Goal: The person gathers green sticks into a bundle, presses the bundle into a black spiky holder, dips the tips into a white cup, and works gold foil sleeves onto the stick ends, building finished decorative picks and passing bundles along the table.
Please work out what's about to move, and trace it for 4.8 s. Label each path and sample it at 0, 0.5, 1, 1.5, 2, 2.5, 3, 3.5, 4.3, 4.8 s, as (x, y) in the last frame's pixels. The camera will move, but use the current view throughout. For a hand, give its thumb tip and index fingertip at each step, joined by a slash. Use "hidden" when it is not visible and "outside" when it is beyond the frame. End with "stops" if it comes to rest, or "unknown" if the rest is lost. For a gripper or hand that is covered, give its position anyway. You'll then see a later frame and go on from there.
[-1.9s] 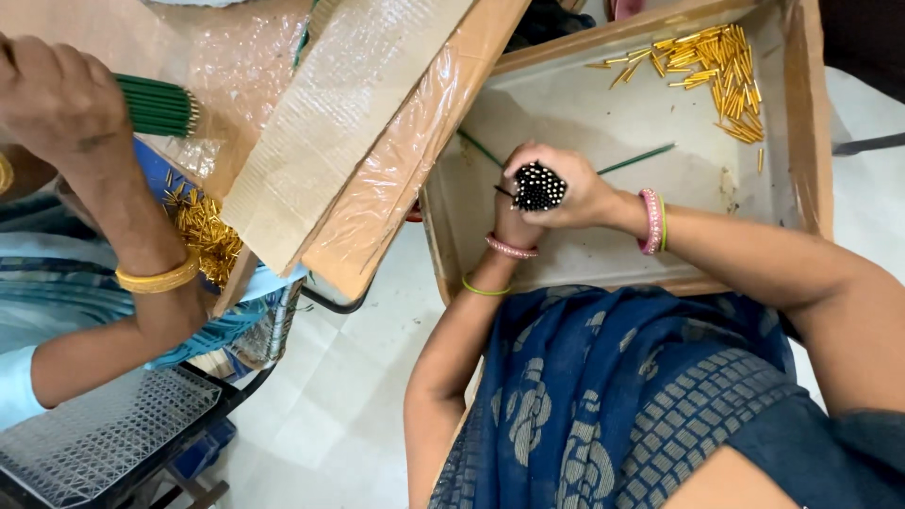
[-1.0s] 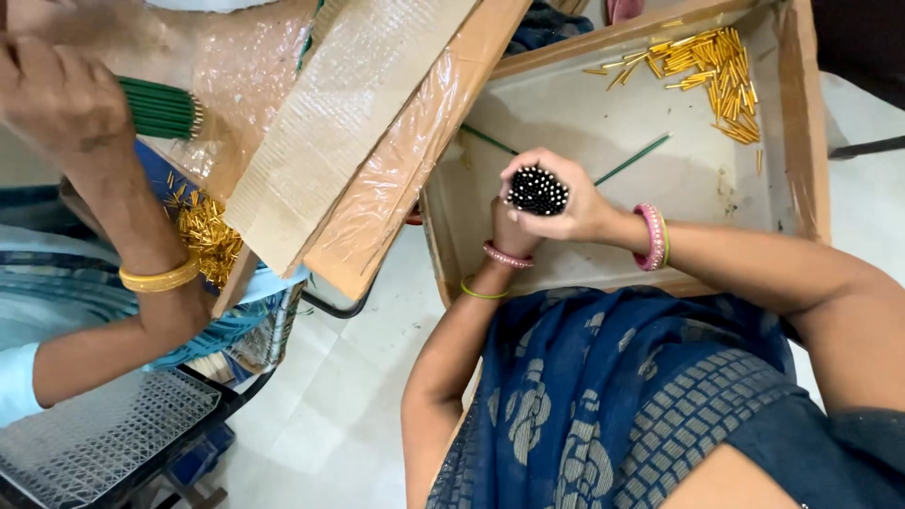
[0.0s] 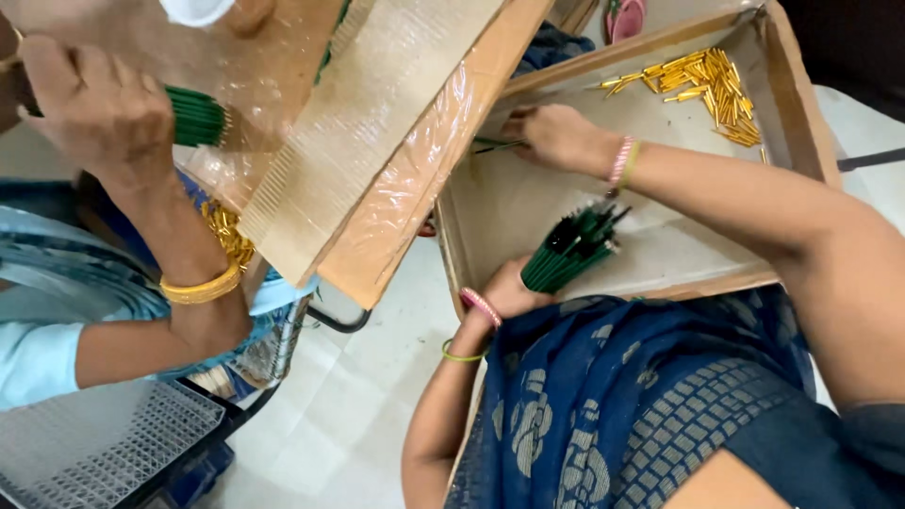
large bundle of green sticks: (568, 252) (510, 233) (500, 224) (494, 225) (489, 225) (490, 223) (489, 223) (487, 230) (513, 242) (508, 250)
small bunch of green sticks: hidden (579, 161) (608, 134) (573, 190) (569, 158) (580, 151) (563, 183) (573, 163) (540, 240) (548, 227)
left hand: (556, 299)/(553, 266) (547, 277)/(549, 261) (536, 263)/(535, 247) (520, 263)/(526, 248) (519, 262)/(525, 248) (524, 261)/(529, 249) (526, 259)/(527, 242) (531, 261)/(526, 243) (536, 259)/(519, 218) (543, 270)/(537, 242)
right hand: (518, 151)/(505, 133) (609, 155)/(582, 155) (634, 139)/(631, 134) (557, 200)/(547, 176) (563, 170)/(567, 173) (566, 164)/(569, 161) (560, 194)/(550, 180) (561, 182)/(560, 170) (523, 271)/(505, 232) (520, 269)/(516, 249)

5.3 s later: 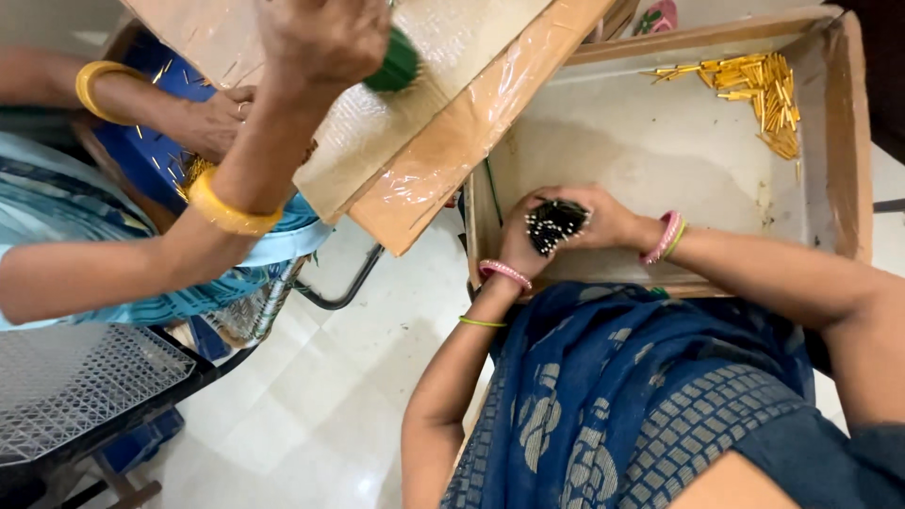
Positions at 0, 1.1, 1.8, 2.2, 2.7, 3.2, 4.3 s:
large bundle of green sticks: (552, 226) (528, 252) (538, 199) (540, 201) stops
small bunch of green sticks: (570, 218) hidden (646, 133) (594, 189) (606, 169) (640, 151) (626, 148)
single green stick: (493, 192) (511, 172) hidden hidden hidden hidden hidden
left hand: (561, 230)/(548, 196) (579, 252)/(564, 238) (567, 234)/(568, 226) (563, 241)/(566, 234) (566, 234)/(568, 226) (570, 235)/(572, 216) (570, 233)/(572, 224)
right hand: (553, 247)/(538, 198) (538, 195)/(512, 192) (632, 153)/(629, 142) (605, 198)/(587, 182) (590, 181)/(583, 167) (620, 158)/(631, 145) (612, 163)/(617, 160)

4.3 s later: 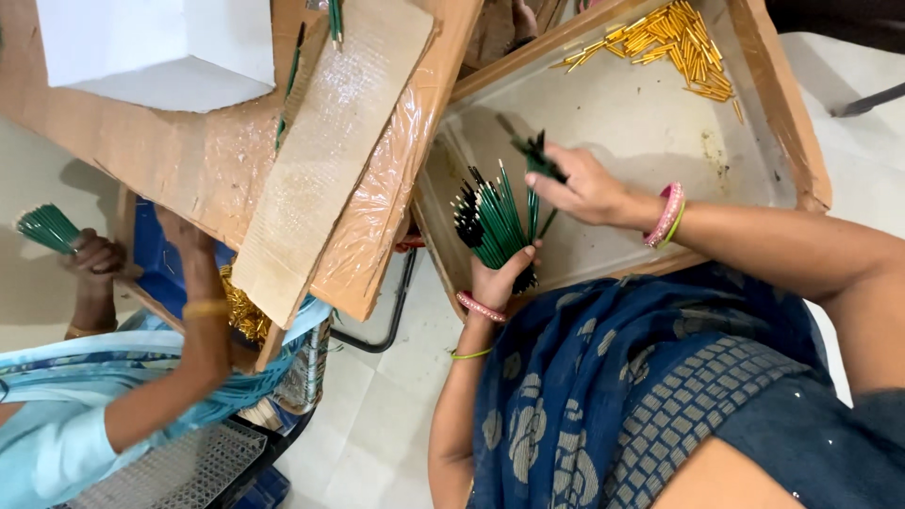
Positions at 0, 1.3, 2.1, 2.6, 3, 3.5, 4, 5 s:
large bundle of green sticks: (498, 226) (487, 228) (489, 253) (479, 243) (452, 245) (457, 256) (487, 230) (500, 232)
small bunch of green sticks: (540, 160) (544, 177) (552, 161) (542, 211) (555, 255) (587, 188) (552, 149) (559, 158)
single green stick: (546, 226) (546, 226) (546, 226) (546, 226) (589, 293) hidden hidden hidden
left hand: (529, 248)/(530, 238) (526, 246)/(525, 233) (521, 243)/(509, 231) (518, 237)/(510, 227) (479, 228)/(469, 224) (487, 235)/(476, 229) (514, 236)/(515, 236) (526, 250)/(526, 225)
right hand: (531, 179)/(539, 172) (541, 187)/(530, 173) (543, 174)/(540, 154) (543, 229)/(529, 208) (573, 279)/(545, 255) (558, 195)/(542, 181) (543, 158)/(535, 153) (535, 166)/(534, 158)

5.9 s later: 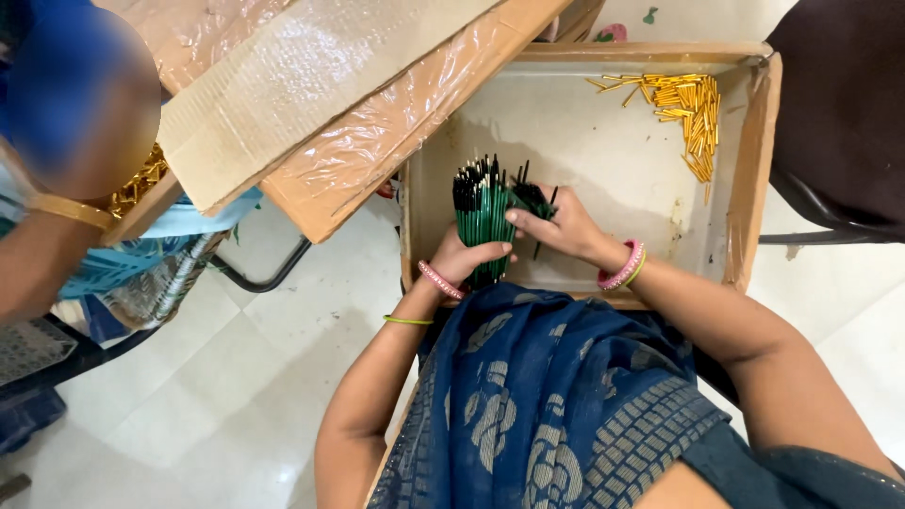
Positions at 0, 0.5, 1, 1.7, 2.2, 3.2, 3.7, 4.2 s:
small bunch of green sticks: (534, 201) (544, 203) (550, 186) (551, 186) (582, 173) (547, 213) (567, 179) (581, 181)
left hand: (505, 246)/(514, 222) (502, 239)/(508, 219) (502, 235)/(510, 217) (503, 237)/(511, 217) (503, 235)/(509, 219) (510, 245)/(517, 217) (498, 227)/(502, 204) (497, 225)/(502, 209)
right hand: (512, 216)/(517, 217) (532, 203)/(523, 191) (536, 195)/(538, 178) (535, 193)/(533, 172) (561, 172)/(565, 161) (519, 232)/(514, 206) (545, 178)/(554, 165) (563, 173)/(566, 162)

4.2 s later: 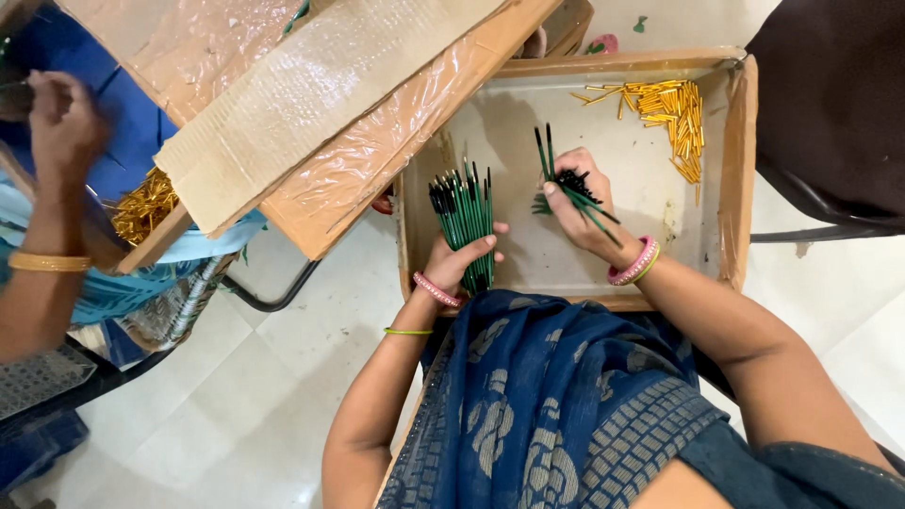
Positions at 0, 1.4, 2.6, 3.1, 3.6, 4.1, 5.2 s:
large bundle of green sticks: (465, 216) (470, 221) (468, 225) (448, 223) (446, 219) (469, 223) (467, 225)
small bunch of green sticks: (568, 191) (581, 182) (553, 203) (560, 240) (571, 216) (534, 217) (547, 201)
left hand: (490, 237)/(495, 222) (496, 241)/(500, 227) (495, 241)/(498, 232) (473, 230)/(472, 216) (469, 226)/(470, 218) (490, 240)/(494, 226) (490, 241)/(493, 230)
right hand: (551, 184)/(553, 173) (552, 176)/(574, 157) (530, 207)/(533, 198) (536, 271)/(540, 242) (546, 232)/(557, 209) (530, 222)/(515, 201) (531, 204)/(527, 186)

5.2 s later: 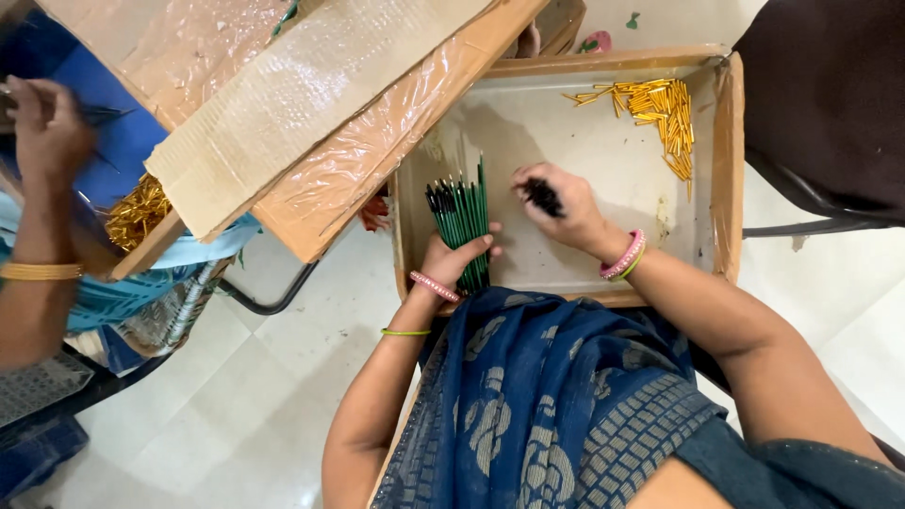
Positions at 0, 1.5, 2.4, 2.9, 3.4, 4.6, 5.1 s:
small bunch of green sticks: (542, 197) (529, 203) (522, 214) (523, 221) (524, 215) (536, 201) (528, 207)
right hand: (525, 199)/(520, 181) (523, 210)/(508, 196) (522, 224)/(494, 202) (510, 233)/(497, 218) (515, 226)/(508, 210) (521, 210)/(519, 191) (518, 220)/(512, 199)

